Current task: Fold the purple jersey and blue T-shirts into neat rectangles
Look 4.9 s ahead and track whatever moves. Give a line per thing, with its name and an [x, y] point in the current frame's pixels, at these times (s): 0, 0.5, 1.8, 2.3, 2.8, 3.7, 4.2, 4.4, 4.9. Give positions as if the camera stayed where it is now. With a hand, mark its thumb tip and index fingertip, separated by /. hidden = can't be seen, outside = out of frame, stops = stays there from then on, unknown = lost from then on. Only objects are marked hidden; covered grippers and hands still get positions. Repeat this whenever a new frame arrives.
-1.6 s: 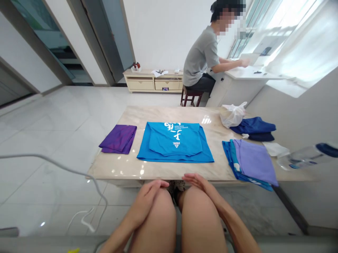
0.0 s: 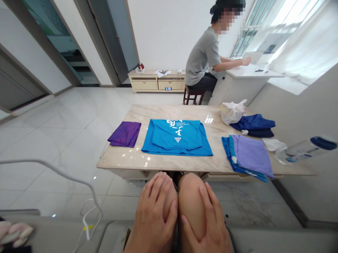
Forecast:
blue T-shirt with white print: [177, 138] [177, 138] [177, 138] [177, 138] [174, 139] [168, 139] [172, 144] stops
left hand: [170, 201]/[175, 178] [171, 198]/[174, 180] [162, 202]/[160, 183] [159, 200]/[161, 180] [177, 186]/[183, 181] [189, 144]/[189, 143] [195, 149]/[196, 152] [195, 149]/[195, 149] [190, 143]/[191, 145]
right hand: [186, 213]/[202, 187] [190, 209]/[202, 184] [205, 156]/[203, 156] [199, 140]/[210, 139] [195, 145]/[198, 142] [196, 140]/[193, 142] unknown

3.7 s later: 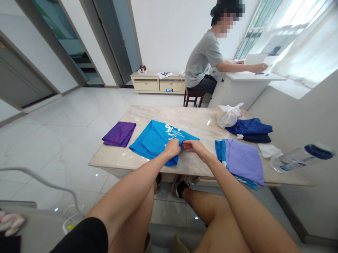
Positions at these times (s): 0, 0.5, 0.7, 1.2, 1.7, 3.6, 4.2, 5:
blue T-shirt with white print: [160, 141] [163, 145] [163, 147] [163, 146] [171, 149] [164, 154] [165, 155] [174, 136]
left hand: [180, 147]/[180, 146] [184, 152]/[184, 155] [184, 151]/[184, 152] [179, 146]/[181, 147] [190, 149]/[189, 148] [154, 152]/[150, 150] [161, 146]/[156, 145] [156, 131]/[150, 133]

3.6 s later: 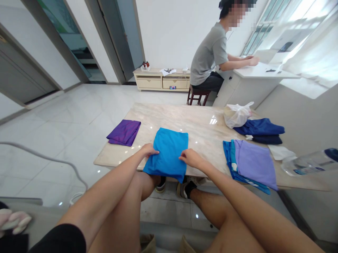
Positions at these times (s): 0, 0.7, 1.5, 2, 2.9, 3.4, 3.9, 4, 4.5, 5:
blue T-shirt with white print: [168, 153] [169, 155] [180, 136] [179, 152] [163, 145] [117, 135] [126, 132] [122, 133] stops
left hand: [160, 152]/[156, 150] [167, 146]/[162, 145] [164, 131]/[158, 133] [164, 147]/[157, 144] [159, 140]/[154, 138] [103, 130]/[99, 129] [113, 142]/[108, 140] [122, 153]/[119, 152] [189, 166]/[185, 162] [196, 157]/[192, 151]
right hand: [180, 159]/[182, 159] [180, 151]/[183, 152] [195, 127]/[199, 131] [195, 142]/[196, 139] [189, 152]/[192, 150] [192, 153]/[195, 153] [193, 154]/[195, 153] [191, 155]/[192, 153] [203, 155]/[201, 151] [239, 162]/[250, 156]

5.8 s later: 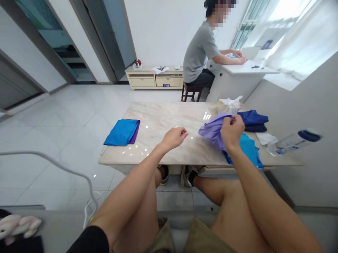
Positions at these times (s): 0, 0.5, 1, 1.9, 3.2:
lavender jersey: [217, 130] [163, 132] [164, 145] [183, 138] [178, 151]
left hand: [186, 133]/[186, 134] [169, 131]/[169, 128] [173, 132]/[173, 131] [174, 140]/[171, 141] [158, 137]/[160, 136]
right hand: [227, 117]/[225, 117] [182, 114]/[183, 117] [186, 121]/[184, 126] [192, 129]/[187, 126] [196, 134]/[195, 135]

